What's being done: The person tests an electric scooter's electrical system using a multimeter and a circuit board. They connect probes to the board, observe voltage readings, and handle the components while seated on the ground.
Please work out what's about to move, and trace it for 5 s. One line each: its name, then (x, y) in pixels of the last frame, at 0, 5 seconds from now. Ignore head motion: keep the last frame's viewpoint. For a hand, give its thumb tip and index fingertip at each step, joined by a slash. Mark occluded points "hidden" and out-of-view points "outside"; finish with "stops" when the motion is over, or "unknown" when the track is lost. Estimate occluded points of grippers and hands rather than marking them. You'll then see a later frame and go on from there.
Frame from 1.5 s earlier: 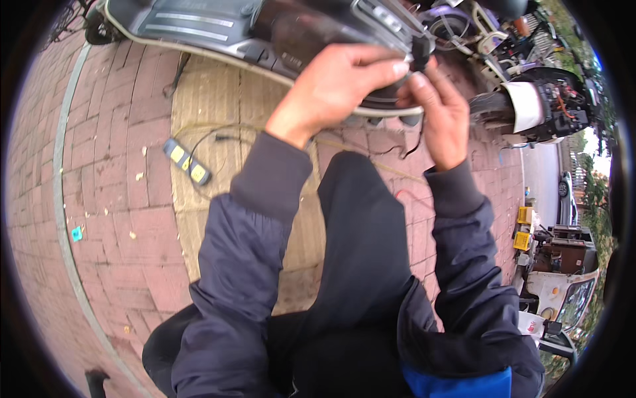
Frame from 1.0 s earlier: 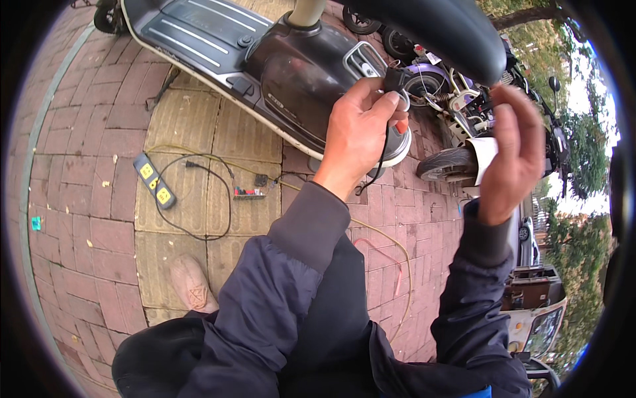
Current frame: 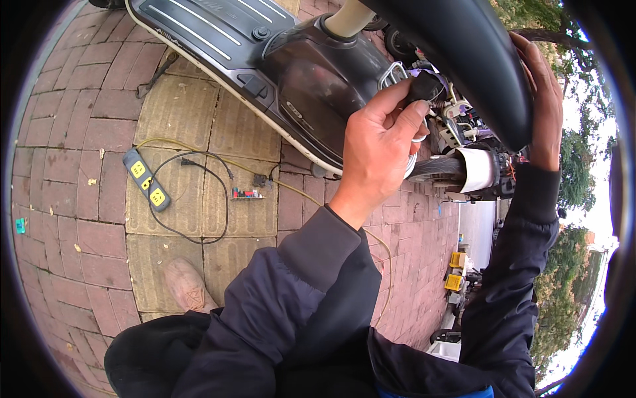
black power plug with cord: (188, 161) (191, 260)
left hand: (424, 105)/(424, 89) (197, 254)/(185, 248)
right hand: (533, 50)/(512, 35) (492, 35)/(480, 42)

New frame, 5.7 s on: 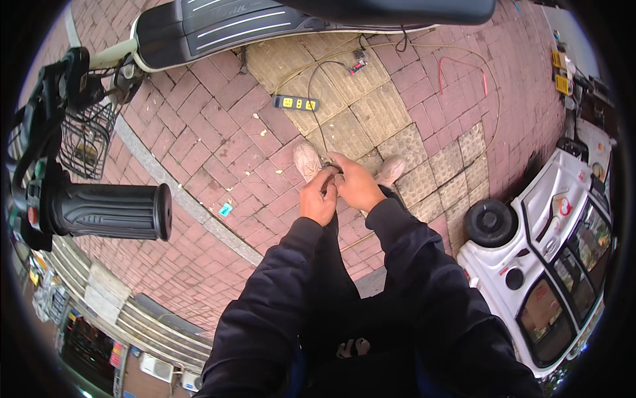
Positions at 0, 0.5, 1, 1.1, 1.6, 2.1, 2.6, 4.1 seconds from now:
grey power strip with yellow sockets: (296, 103) (296, 103) (296, 103) (296, 103) (296, 103) (268, 106) (246, 116) (232, 109)
black power plug with cord: (331, 174) (331, 179) (340, 213) (336, 214) (304, 192) (306, 162) (277, 135) (254, 104)
left hand: (332, 183)/(335, 170) (274, 222)/(278, 207) (238, 191)/(239, 181) (239, 171)/(240, 159) (278, 104)/(285, 88) (262, 87)/(272, 83) (242, 95)/(262, 84) (250, 78)/(260, 87)
right hand: (338, 174)/(331, 155) (331, 184)/(331, 174) (331, 219)/(341, 209) (328, 219)/(339, 210) (299, 195)/(311, 191) (301, 164)/(310, 161) (268, 137)/(279, 133) (251, 108)/(255, 108)

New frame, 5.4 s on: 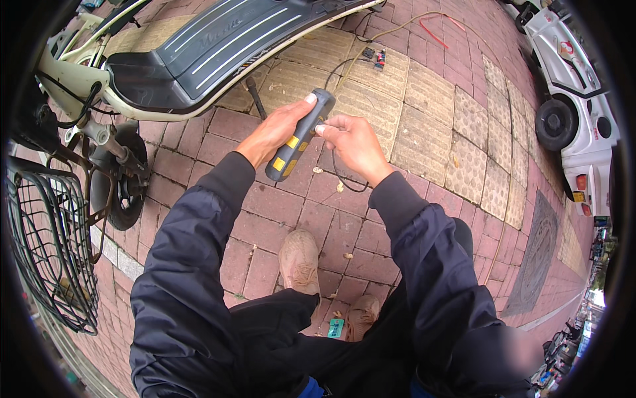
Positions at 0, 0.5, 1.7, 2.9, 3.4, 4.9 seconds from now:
left hand: (312, 98)/(321, 113) (312, 97)/(321, 113) (311, 97)/(320, 113) (312, 97)/(320, 114) (324, 122)/(319, 114) (331, 129)/(323, 126)
right hand: (320, 129)/(323, 136) (321, 129)/(324, 134) (321, 128)/(322, 132) (321, 129)/(324, 134) (345, 149)/(355, 136) (404, 217)/(406, 210)

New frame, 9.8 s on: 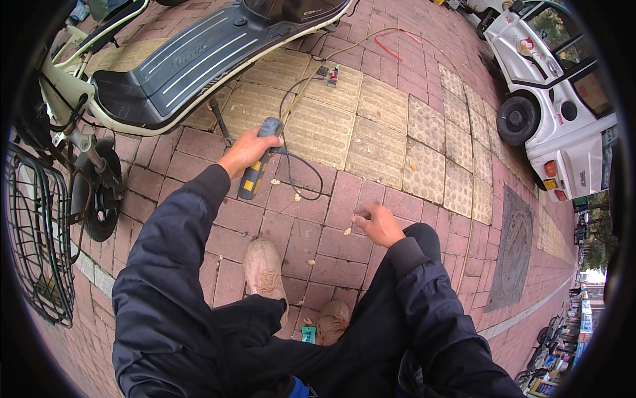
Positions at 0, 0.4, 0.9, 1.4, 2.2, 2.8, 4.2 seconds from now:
left hand: (281, 141)/(275, 143) (281, 142)/(276, 143) (283, 141)/(276, 144) (280, 143)/(276, 144) (281, 142)/(276, 143) (281, 142)/(276, 144) (287, 122)/(282, 139)
right hand: (354, 218)/(358, 213) (354, 219)/(357, 213) (354, 219)/(357, 212) (353, 218)/(357, 213) (353, 218)/(357, 214) (353, 218)/(356, 213) (278, 152)/(291, 160)

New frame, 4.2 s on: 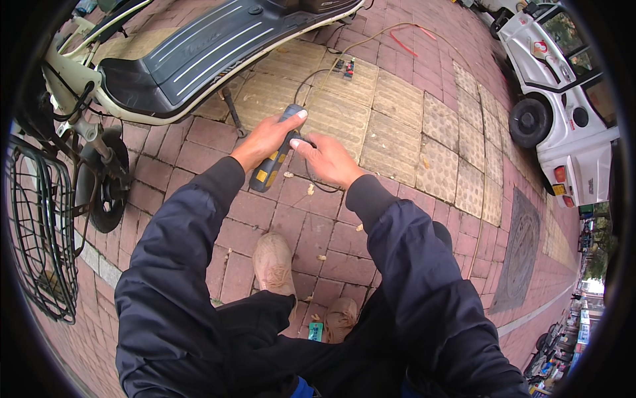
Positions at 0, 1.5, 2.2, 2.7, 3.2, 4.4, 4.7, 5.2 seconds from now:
grey power strip with yellow sockets: (276, 149) (273, 148) (257, 142) (245, 134) (235, 149) (231, 169) stops
black power plug with cord: (297, 140) (296, 138) (309, 143) (359, 157) (391, 184) (380, 134) stops
left hand: (304, 113)/(297, 131) (300, 113)/(295, 136) (278, 103)/(275, 125) (261, 110)/(254, 108) (247, 127)/(239, 125) (257, 138)/(248, 129) (294, 142)/(285, 127) (330, 219)/(333, 198)
right hand: (294, 144)/(307, 153) (287, 135)/(292, 150) (308, 138)/(301, 146) (353, 159)/(351, 163) (387, 184)/(383, 186) (395, 181)/(401, 163) (386, 199)/(387, 187) (378, 205)/(377, 199)

